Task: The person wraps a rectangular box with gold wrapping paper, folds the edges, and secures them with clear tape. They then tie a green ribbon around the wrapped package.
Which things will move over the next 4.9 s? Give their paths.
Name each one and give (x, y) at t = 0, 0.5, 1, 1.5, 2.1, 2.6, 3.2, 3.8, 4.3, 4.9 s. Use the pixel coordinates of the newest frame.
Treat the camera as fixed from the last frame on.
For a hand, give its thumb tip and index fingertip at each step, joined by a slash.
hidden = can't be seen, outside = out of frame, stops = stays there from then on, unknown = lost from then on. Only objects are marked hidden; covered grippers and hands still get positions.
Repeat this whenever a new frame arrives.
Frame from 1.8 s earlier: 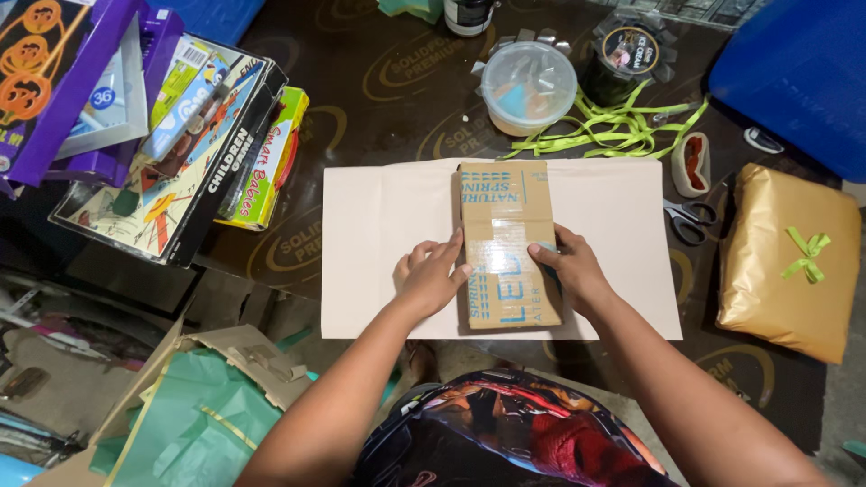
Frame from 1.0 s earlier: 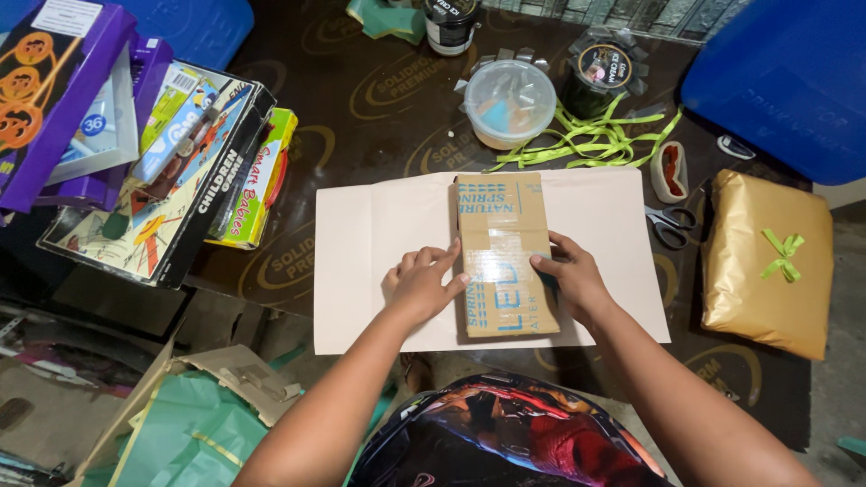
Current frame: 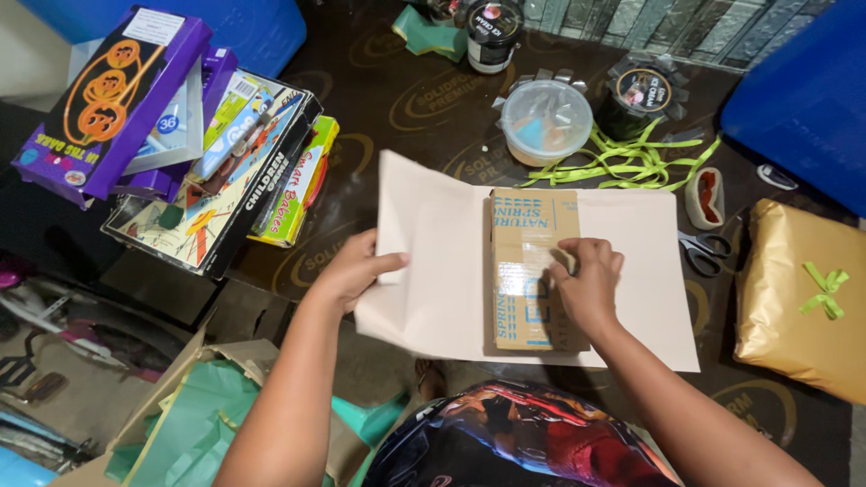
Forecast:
gold wrapping paper sheet: (514, 271) (578, 273) (588, 279) (580, 274) (587, 269) (567, 267) (558, 280) (565, 300) (566, 299) (570, 288)
left hand: (404, 261)/(405, 244) (593, 254)/(592, 234) (541, 215)/(541, 182) (516, 212)/(507, 184) (516, 207)/(507, 190) (481, 245)/(471, 233) (469, 306)/(458, 300) (458, 304)/(449, 303) (453, 301)/(442, 298) (465, 315)/(458, 299)
right hand: (553, 267)/(563, 249) (607, 246)/(594, 252) (588, 295)/(590, 282) (606, 287)/(625, 291) (604, 338)/(591, 349) (594, 331)/(599, 322) (624, 327)/(625, 325) (640, 375)/(635, 358) (647, 364)/(653, 363) (637, 367)/(632, 352)

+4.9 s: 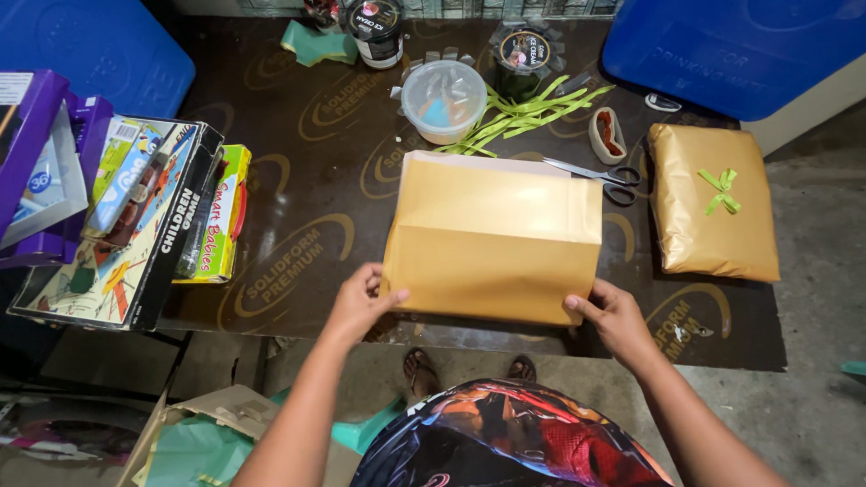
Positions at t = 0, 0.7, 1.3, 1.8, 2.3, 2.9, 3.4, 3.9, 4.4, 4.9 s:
left hand: (403, 293)/(393, 280) (400, 269)/(393, 270) (398, 256)/(395, 256) (391, 219)/(375, 200) (402, 230)/(402, 206) (393, 244)/(393, 243) (404, 241)/(403, 243) (398, 240)/(389, 231) (402, 264)/(405, 242) (404, 268)/(402, 234)
right hand: (570, 299)/(565, 288) (576, 281)/(574, 267) (579, 260)/(576, 267) (593, 236)/(610, 221) (584, 239)/(588, 216) (585, 248)/(583, 245) (567, 217)/(581, 206) (580, 257)/(588, 246) (579, 264)/(580, 244) (582, 275)/(581, 244)

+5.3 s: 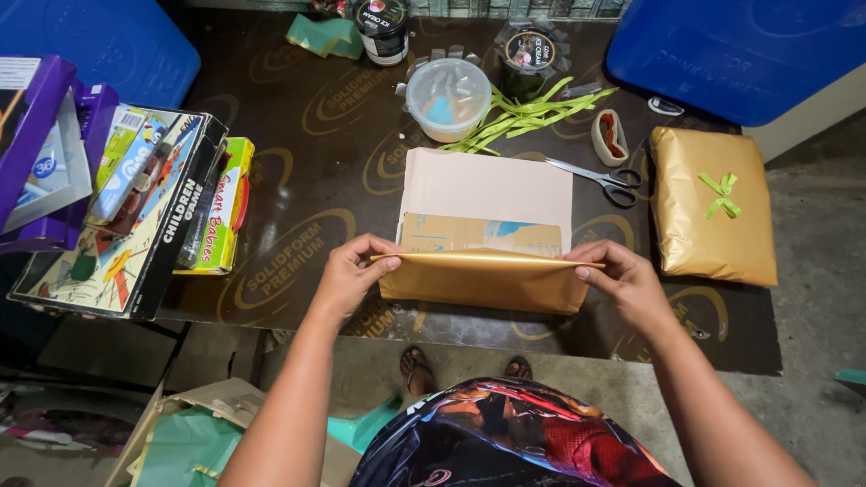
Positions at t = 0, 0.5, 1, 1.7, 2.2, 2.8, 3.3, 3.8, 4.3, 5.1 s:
gold wrapping paper sheet: (484, 266) (485, 259) (484, 256) (484, 250) (485, 248) (480, 244) (480, 243) (481, 243) (490, 241) (484, 234)
left hand: (397, 260)/(394, 255) (413, 273)/(408, 243) (408, 265)/(404, 246) (401, 243)/(393, 249) (402, 241)/(388, 226) (513, 289)/(517, 251) (504, 289)/(506, 249) (446, 247)/(430, 210) (435, 242)/(418, 209) (432, 244)/(416, 210)
right hand: (581, 272)/(584, 270) (578, 256)/(580, 256) (566, 270)/(562, 269) (564, 245)/(565, 253) (563, 245)/(582, 236) (558, 248)/(578, 231) (479, 280)/(495, 235) (490, 273)/(509, 231) (451, 292)/(455, 245) (457, 265)/(468, 223)

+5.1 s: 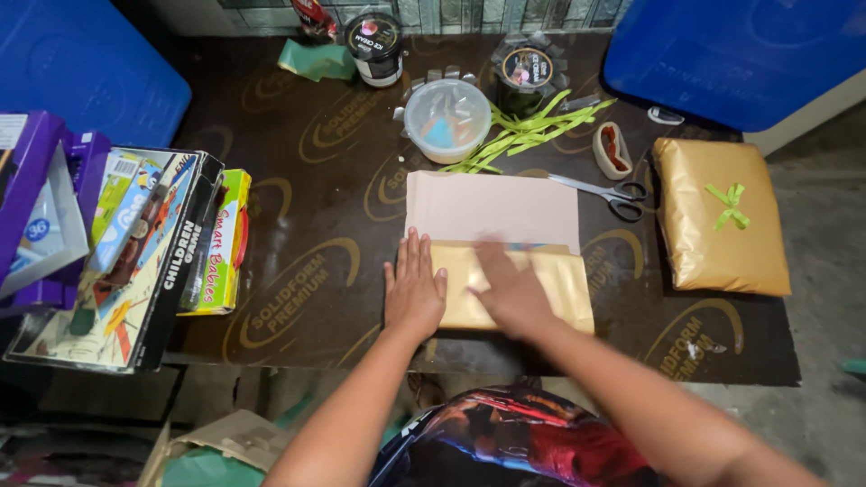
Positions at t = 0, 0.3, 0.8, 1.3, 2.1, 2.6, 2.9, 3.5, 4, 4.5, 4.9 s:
strip of clear tape: hidden hidden hidden hidden (404, 112) (410, 116) (473, 193) (488, 224) (504, 230) stops
left hand: (442, 271)/(422, 237) (431, 253)/(421, 224) (417, 239)/(421, 231) (448, 214)/(437, 217) (442, 218)/(438, 214) (442, 214)/(438, 212) (441, 213)/(438, 213) (442, 211)/(440, 208) (447, 211)/(438, 212) (482, 251)/(470, 239) (487, 256)/(475, 252)
right hand: (469, 291)/(477, 246) (514, 250)/(524, 235) (522, 225)/(530, 237) (502, 207)/(510, 210) (418, 126)/(412, 125) (414, 119)/(413, 116) (472, 194)/(475, 196) (498, 226)/(495, 224) (509, 222)/(520, 221) stops

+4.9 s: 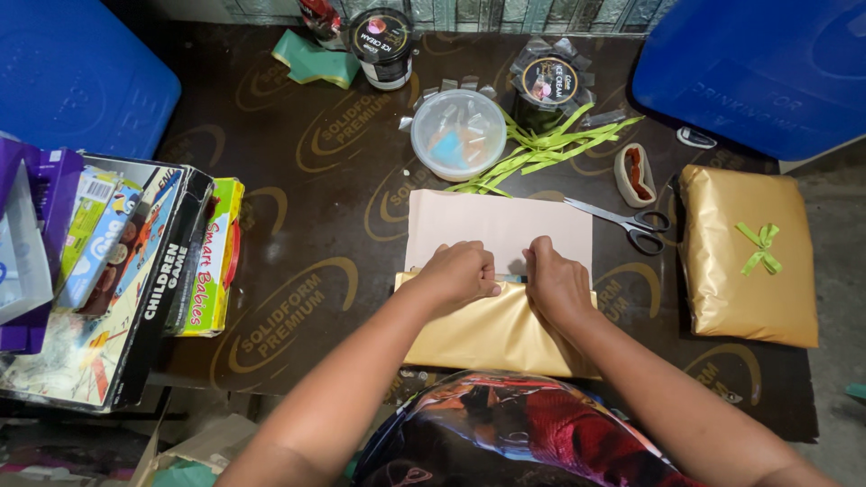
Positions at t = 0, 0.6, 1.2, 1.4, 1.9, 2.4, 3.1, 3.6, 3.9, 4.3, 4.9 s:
strip of clear tape: (520, 265) (521, 261) (496, 274) (489, 275) (487, 275) (491, 271) (497, 276) (491, 276) (492, 275) hidden hidden
left hand: (497, 292)/(483, 285) (487, 281)/(476, 279) stops
right hand: (526, 252)/(538, 253) (525, 250)/(538, 249) (510, 270)/(513, 270) (496, 282)/(500, 272) (495, 283)/(492, 272) (496, 269)/(498, 269) (504, 301)/(507, 279) (493, 283)/(510, 279) (503, 256)/(508, 253) (514, 242)/(522, 191) (519, 235)/(528, 215)

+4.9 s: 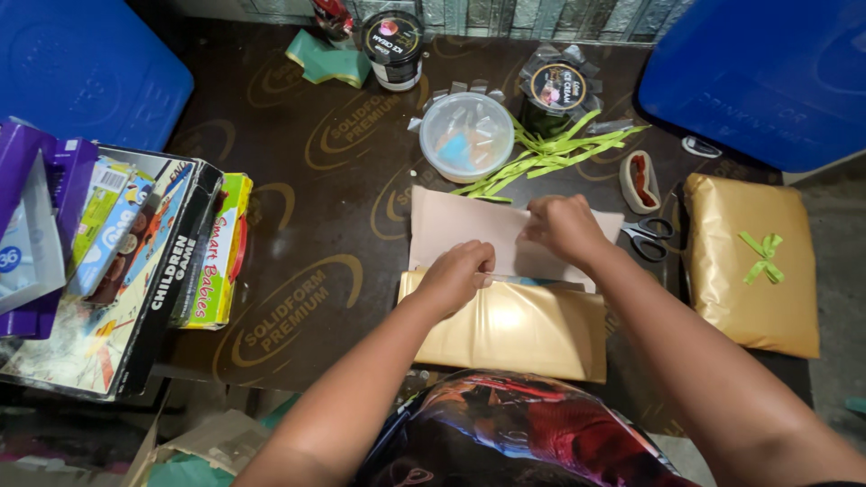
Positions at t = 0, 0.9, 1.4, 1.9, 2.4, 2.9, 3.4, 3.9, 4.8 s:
gold wrapping paper sheet: (507, 291) (506, 313) (509, 320) (510, 334) (503, 322) (497, 295) (506, 263) stops
left hand: (489, 282)/(485, 273) (503, 371)/(492, 307) (505, 378)/(495, 326) (504, 387)/(499, 344) (482, 376)/(492, 341) (476, 338)/(493, 309) (477, 297)/(494, 271) (465, 267)/(467, 242) (465, 268)/(475, 228)
right hand: (526, 239)/(535, 219) (531, 292)/(531, 288) (522, 327)/(512, 303) (527, 345)/(518, 325) (537, 381)/(552, 332) (542, 355)/(544, 296) (512, 315)/(509, 253) (513, 314)/(494, 273) (423, 123)/(413, 107)

